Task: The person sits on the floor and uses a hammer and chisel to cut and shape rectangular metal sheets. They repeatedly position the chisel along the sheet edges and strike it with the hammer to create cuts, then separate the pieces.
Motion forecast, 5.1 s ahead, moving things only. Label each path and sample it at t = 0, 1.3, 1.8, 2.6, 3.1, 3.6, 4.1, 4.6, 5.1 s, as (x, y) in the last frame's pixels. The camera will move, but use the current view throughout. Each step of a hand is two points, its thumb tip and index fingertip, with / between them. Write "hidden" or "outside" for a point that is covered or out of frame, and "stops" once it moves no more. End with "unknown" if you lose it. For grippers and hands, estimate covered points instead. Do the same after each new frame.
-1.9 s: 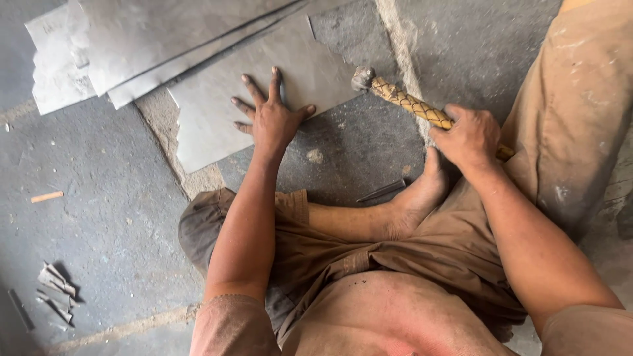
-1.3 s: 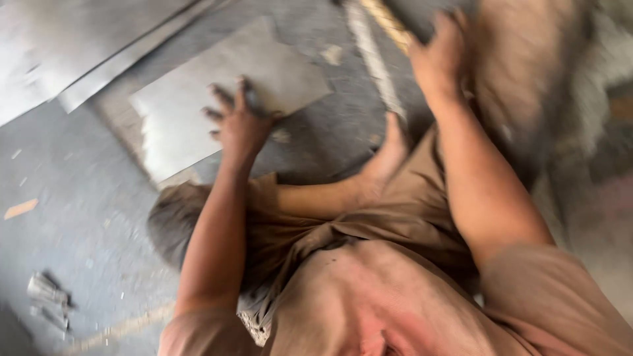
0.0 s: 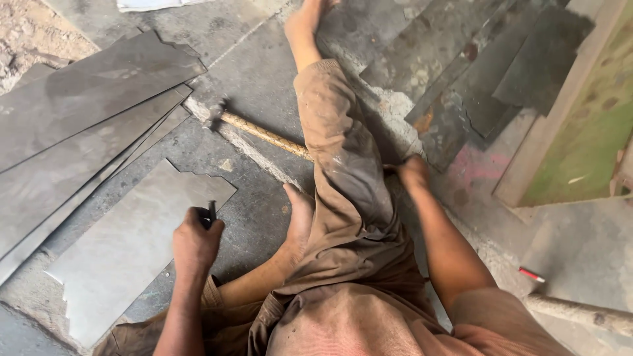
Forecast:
rusty brown template plate: hidden (169, 197) (184, 183) (184, 181) (176, 184) (171, 192) (166, 185) stops
short dark steel chisel: (210, 215) (124, 220) (133, 213) (145, 202) (177, 225) (170, 243) (170, 234) stops
left hand: (218, 222)/(206, 218) (143, 217)/(128, 223) (190, 218)/(188, 225) (168, 204)/(149, 201) (163, 238)/(167, 212) (155, 258)/(159, 225) (154, 241)/(160, 221) (167, 242)/(152, 215) (175, 246)/(152, 214)
right hand: (389, 165)/(403, 163) (243, 196)/(246, 173) (234, 200)/(251, 183) (240, 207)/(218, 177) (230, 194)/(215, 166) (231, 201)/(213, 178) (230, 187)/(216, 171) (230, 182)/(220, 163) (229, 180)/(223, 173)

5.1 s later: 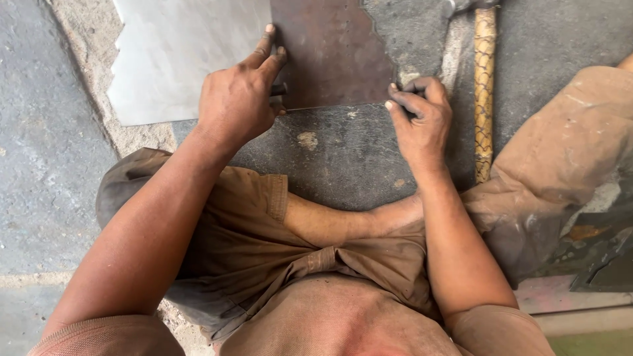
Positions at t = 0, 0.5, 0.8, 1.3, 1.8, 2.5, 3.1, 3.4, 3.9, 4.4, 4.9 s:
rusty brown template plate: (328, 49) (328, 50) (328, 48) (328, 50) (331, 55) (331, 55) (331, 50) (328, 45) (327, 37) stops
short dark steel chisel: (278, 90) (285, 101) (280, 96) (277, 79) (276, 81) (275, 81) (276, 77) (278, 76) (275, 75) (278, 66) (285, 58)
left hand: (271, 110)/(280, 51) (262, 103)/(272, 56) (271, 99)/(277, 53) (276, 91)/(278, 55) (274, 87)/(276, 57) (279, 95)/(275, 53) (266, 81)/(273, 43) (273, 84)/(276, 45) (278, 91)/(275, 55) (282, 83)/(274, 53) (284, 78)/(281, 50)
right hand: (387, 103)/(391, 92) (387, 102)/(390, 92) (387, 102)/(390, 93) (387, 101)/(390, 94) (390, 104)/(395, 96) (393, 102)/(393, 99) (393, 104)/(394, 96) (394, 101)/(393, 96) (389, 100)/(391, 95) (425, 97)/(444, 78) (480, 145)/(506, 123)

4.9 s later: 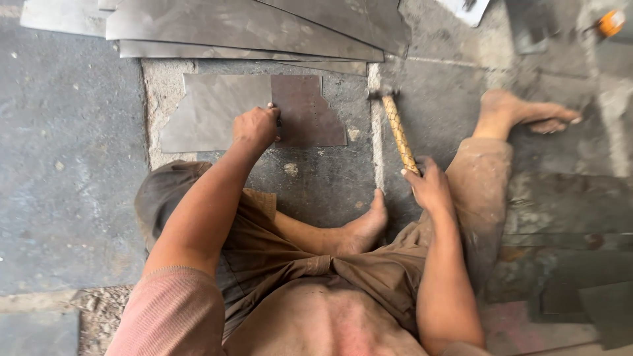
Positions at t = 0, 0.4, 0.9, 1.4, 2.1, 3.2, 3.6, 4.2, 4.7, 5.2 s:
hammer with yellow patterned handle: (400, 136) (375, 233) (352, 260) (353, 259) (369, 243) (454, 179) (392, 181) (386, 164) (424, 148) (401, 145)
short dark steel chisel: (278, 123) hidden hidden hidden (303, 132) (310, 134) (321, 138) (308, 117) (310, 119) (321, 121)
left hand: (276, 134)/(275, 119) (273, 121)/(277, 120) (271, 119)/(276, 122) (276, 122)/(278, 123) (313, 135)/(306, 126) (314, 142)/(312, 128) (317, 147)/(318, 127) (312, 122)/(309, 115) (312, 123)/(308, 117) (315, 129)/(316, 114)
right hand: (405, 173)/(418, 162) (389, 270)/(393, 239) (400, 294)/(388, 262) (394, 299)/(371, 257) (377, 266)/(360, 241) (417, 253)/(442, 219) (390, 234)/(401, 209) (384, 234)/(401, 199) (403, 221)/(427, 189) (393, 211)/(409, 181)

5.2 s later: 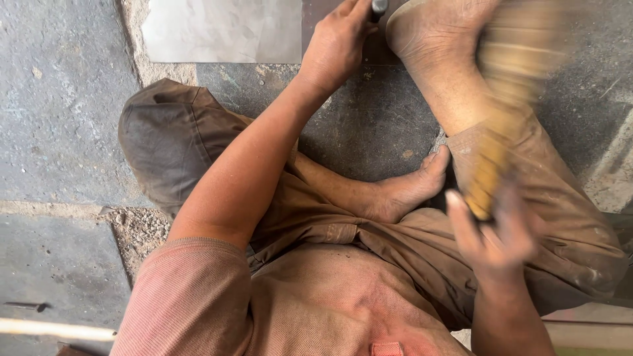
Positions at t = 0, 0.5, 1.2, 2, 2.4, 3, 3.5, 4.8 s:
hammer with yellow patterned handle: (509, 104) (480, 87) (584, 139) (524, 73) (605, 127) (460, 65) (485, 59) (523, 40)
short dark steel chisel: (378, 10) outside outside outside outside outside outside outside
left hand: (367, 24)/outside outside (366, 2)/outside outside outside outside outside outside
right hand: (455, 192)/(497, 158) (443, 186)/(484, 142) (464, 202)/(502, 184) (450, 186)/(498, 142) (469, 201)/(540, 167) (435, 167)/(469, 126) (441, 176)/(480, 132) (451, 174)/(500, 130)

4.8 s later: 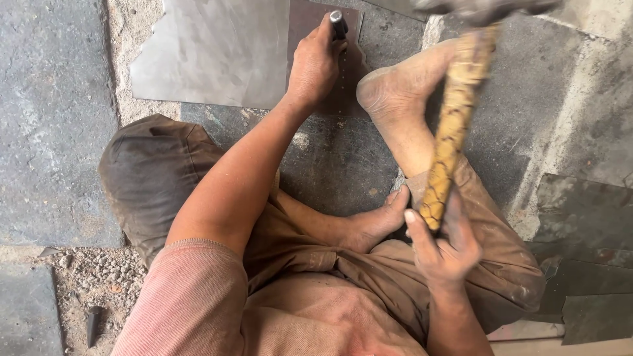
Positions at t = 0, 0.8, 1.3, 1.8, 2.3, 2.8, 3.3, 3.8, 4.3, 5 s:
hammer with yellow patterned handle: (457, 114) (402, 106) (472, 102) (504, 100) (430, 82) (545, 101) (399, 87) (361, 233) (358, 262) (353, 268)
short dark steel chisel: (338, 25) (345, 30) (339, 12) (354, 24) outside outside outside outside (130, 2) hidden
left hand: (339, 42)/(335, 28) (340, 42)/(343, 25) (340, 29)/(336, 12) (342, 41)/(347, 6) (341, 1)/outside (341, 1)/outside (344, 2)/outside outside (144, 17)/(130, 17) (155, 56)/(143, 48)
right hand: (413, 211)/(447, 176) (397, 190)/(425, 156) (421, 202)/(458, 168) (433, 190)/(456, 166) (410, 178)/(438, 140) (442, 177)/(476, 149) (388, 170)/(418, 135) (364, 275)/(365, 238) (356, 304)/(363, 270) (346, 180)/(362, 151)

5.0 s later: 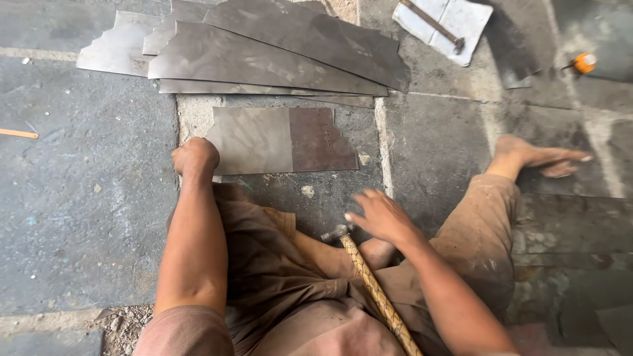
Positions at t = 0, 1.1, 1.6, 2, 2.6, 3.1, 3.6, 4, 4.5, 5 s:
hammer with yellow patterned handle: (374, 289) (374, 289) (376, 289) (398, 237) (360, 147) (352, 149) (346, 158) (348, 156) (343, 165) (340, 171)
gray metal sheet with jagged ends: (277, 140) (357, 156) (374, 160) stops
rusty brown template plate: (319, 140) (404, 155) (414, 158) stops
short dark steel chisel: hidden (285, 152) (320, 184) (346, 204) hidden hidden hidden hidden hidden hidden
left hand: (206, 155)/(196, 153) (296, 158)/(285, 158) (322, 189)/(310, 190) (340, 205)/(335, 207) (342, 213)/(338, 200) (341, 218)/(330, 213) (344, 219)/(330, 214) (346, 215)/(339, 208) (345, 218)/(335, 211) (340, 226)/(334, 223)
right hand: (349, 215)/(357, 195) (376, 183)/(393, 164) (342, 278)/(346, 247) (382, 233)/(395, 202) (360, 163)/(361, 138) (353, 166)/(351, 139) (350, 174)/(342, 149) (350, 171)/(344, 146) (347, 181)/(338, 156) (344, 184)/(333, 162)

